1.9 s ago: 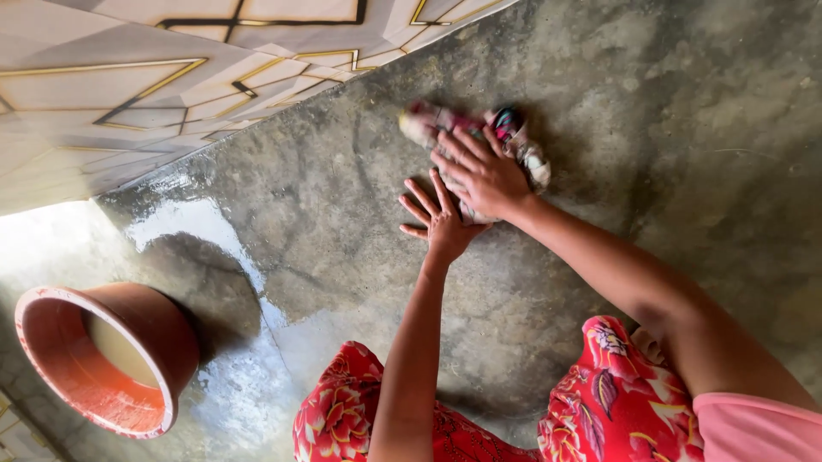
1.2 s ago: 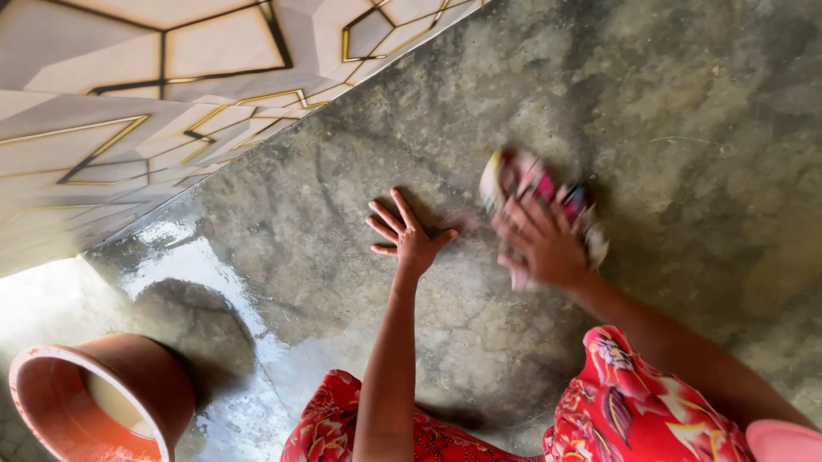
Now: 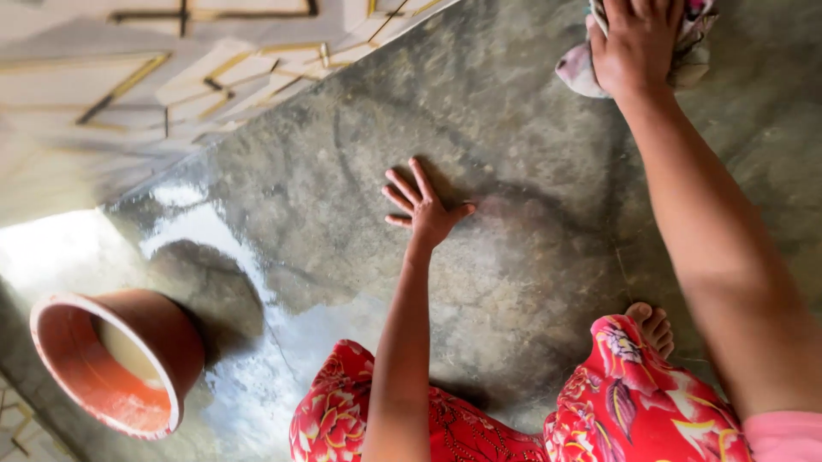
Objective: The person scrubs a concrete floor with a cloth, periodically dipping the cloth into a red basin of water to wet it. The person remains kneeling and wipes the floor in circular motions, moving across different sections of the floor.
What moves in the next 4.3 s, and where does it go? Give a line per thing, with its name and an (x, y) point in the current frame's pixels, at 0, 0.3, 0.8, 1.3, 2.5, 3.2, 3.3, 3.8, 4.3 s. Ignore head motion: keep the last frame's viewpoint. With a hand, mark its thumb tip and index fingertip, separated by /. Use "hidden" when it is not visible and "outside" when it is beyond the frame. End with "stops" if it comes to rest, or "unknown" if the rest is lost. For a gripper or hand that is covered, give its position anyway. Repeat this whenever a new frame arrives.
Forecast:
multicolored floral cloth: (529, 232) (521, 240) (516, 78) (522, 230) outside (596, 15) (587, 9) (580, 36) outside
left hand: (477, 207)/(409, 164) (459, 204)/(407, 165) (401, 191)/(363, 162) (532, 154)/(523, 117) (610, 183)/(573, 98) (611, 182)/(577, 98) (610, 185)/(575, 98) (607, 191)/(569, 119) (607, 189)/(572, 103)

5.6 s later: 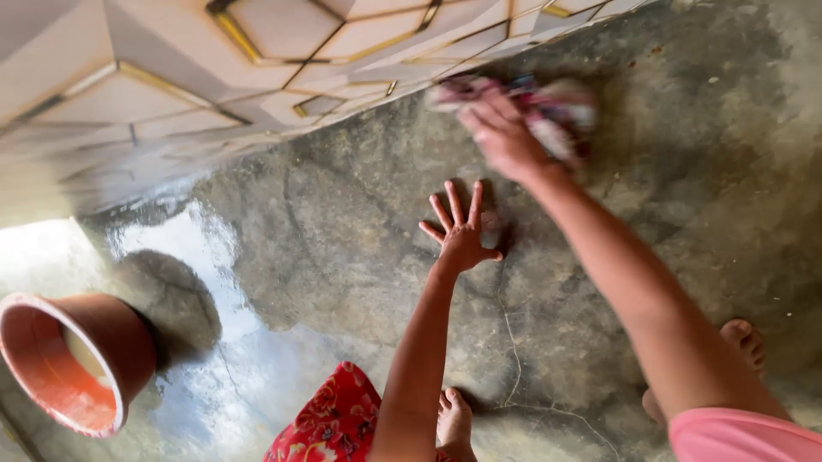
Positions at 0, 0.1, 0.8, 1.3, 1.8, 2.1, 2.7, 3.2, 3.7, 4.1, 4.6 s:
multicolored floral cloth: (520, 115) (624, 89) (719, 55) (694, 95) (817, 64) (737, 62) (641, 67) (796, 2) (807, 11) (556, 112) (666, 64)
right hand: (492, 124)/(473, 105) (572, 86)/(561, 55) (652, 50)/(634, 23) (614, 108)/(595, 84) outside (652, 130)/(698, 71) (636, 92)/(621, 74) (747, 23)/outside (767, 25)/outside (543, 118)/(526, 94) (588, 102)/(607, 43)

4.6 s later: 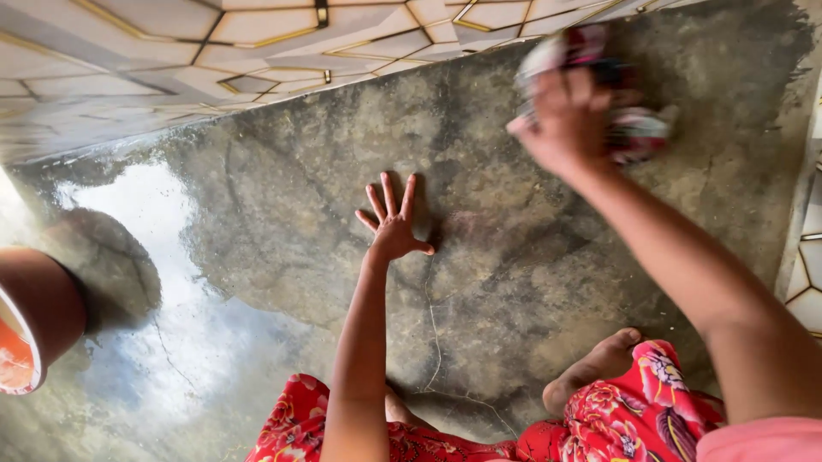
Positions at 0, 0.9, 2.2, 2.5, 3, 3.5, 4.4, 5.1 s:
multicolored floral cloth: (591, 98) (419, 135) hidden (350, 284) (474, 135) (476, 216) (673, 145) (624, 145)
left hand: (437, 253)/(411, 179) (437, 257)/(417, 183) (358, 236)/(355, 219) (306, 236)/(298, 226) (336, 232)/(334, 222) (431, 217)/(419, 188) (488, 243)/(453, 197) (490, 240)/(453, 196)
right hand: (522, 122)/(542, 69) (377, 146)/(350, 124) unknown

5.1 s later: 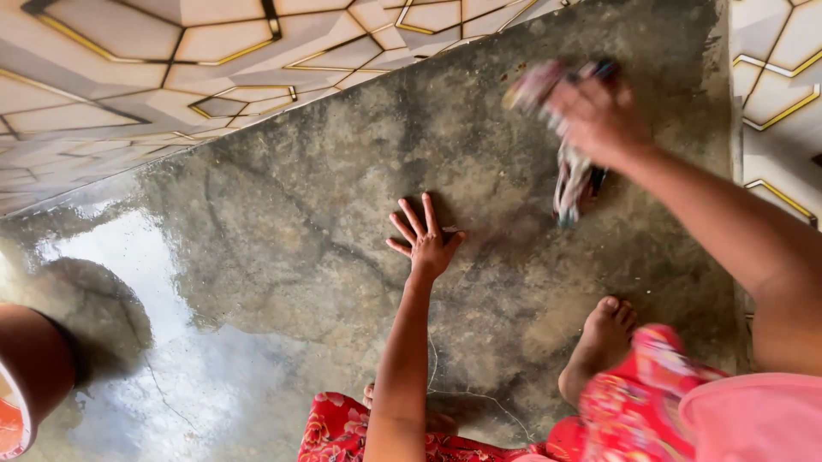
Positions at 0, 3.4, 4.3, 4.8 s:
multicolored floral cloth: (572, 126) (639, 112) (653, 90) (645, 93)
right hand: (569, 133)/(550, 100) (674, 40)/(655, 28) (683, 23)/outside (672, 24)/outside

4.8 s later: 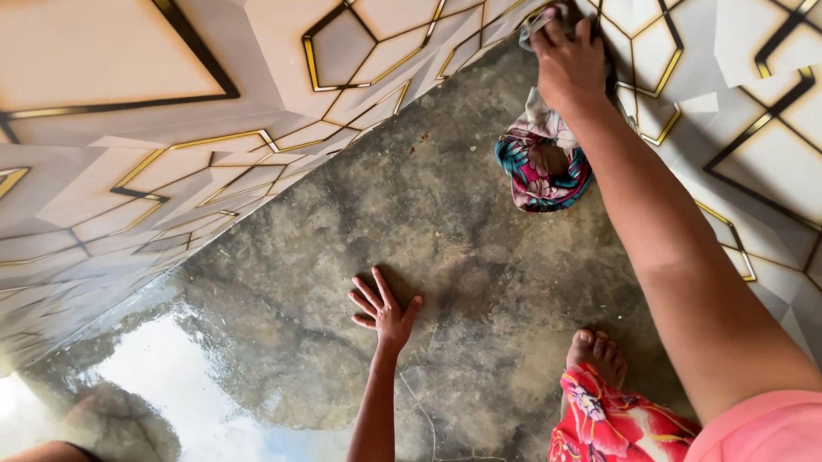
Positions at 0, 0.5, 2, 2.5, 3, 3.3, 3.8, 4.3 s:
multicolored floral cloth: (552, 131) (557, 141) (549, 114) (553, 115) (541, 119) (486, 163) (557, 222) (580, 166)
left hand: (420, 294)/(373, 271) (443, 285)/(394, 255) (472, 279)/(420, 233) (469, 288)/(422, 233) (471, 285)/(422, 231) (469, 287)/(421, 232) (470, 287)/(422, 231) (472, 279)/(418, 233)
right hand: (552, 68)/(532, 29) (558, 110)/(560, 66) (499, 93)/(514, 53) (523, 77)/(526, 55) (504, 82)/(505, 54) (443, 167)/(431, 135) (508, 246)/(516, 208) (563, 145)/(582, 107)

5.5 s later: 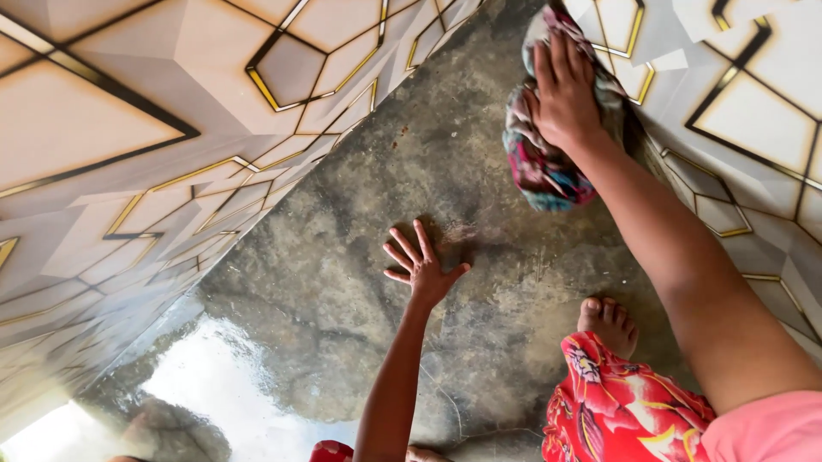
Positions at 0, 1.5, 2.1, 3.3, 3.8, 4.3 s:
multicolored floral cloth: (559, 118) (534, 112) (558, 94) (591, 151) (471, 183) (509, 219)
left hand: (473, 261)/(414, 223) (473, 269)/(416, 223) (474, 262)/(415, 224) (473, 263)/(413, 224) (474, 266)/(417, 225) (455, 270)/(405, 227)
right hand: (521, 89)/(538, 41) (481, 63)/(500, 11) (511, 60)/(520, 19) (549, 122)/(557, 87) (453, 210)/(408, 212) (479, 233)/(466, 216)

